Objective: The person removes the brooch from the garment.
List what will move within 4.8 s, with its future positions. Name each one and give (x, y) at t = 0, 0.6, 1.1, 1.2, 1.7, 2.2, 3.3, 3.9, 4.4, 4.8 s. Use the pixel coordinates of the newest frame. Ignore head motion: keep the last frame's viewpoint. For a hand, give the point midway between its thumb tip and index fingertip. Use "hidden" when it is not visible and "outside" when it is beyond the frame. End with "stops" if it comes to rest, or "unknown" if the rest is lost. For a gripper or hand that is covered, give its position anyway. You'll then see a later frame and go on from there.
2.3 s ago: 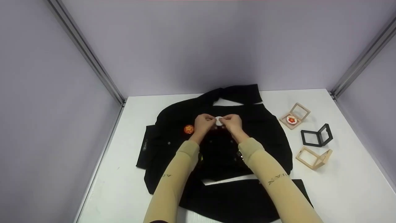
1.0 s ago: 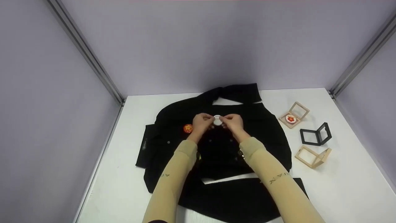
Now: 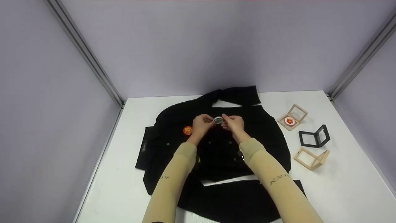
purple and yellow round brooch: (218, 120) (217, 120) (217, 121) (217, 121) (220, 120) (222, 120) (231, 118) (237, 118) (246, 117) (252, 118)
left hand: (213, 122) (212, 120) (211, 120) (212, 120) (215, 119) (216, 119) (223, 118) (228, 120) (234, 121) (236, 122)
right hand: (222, 117) (220, 119) (221, 120) (221, 120) (223, 120) (225, 120) (234, 118) (241, 118) (249, 118) (257, 119)

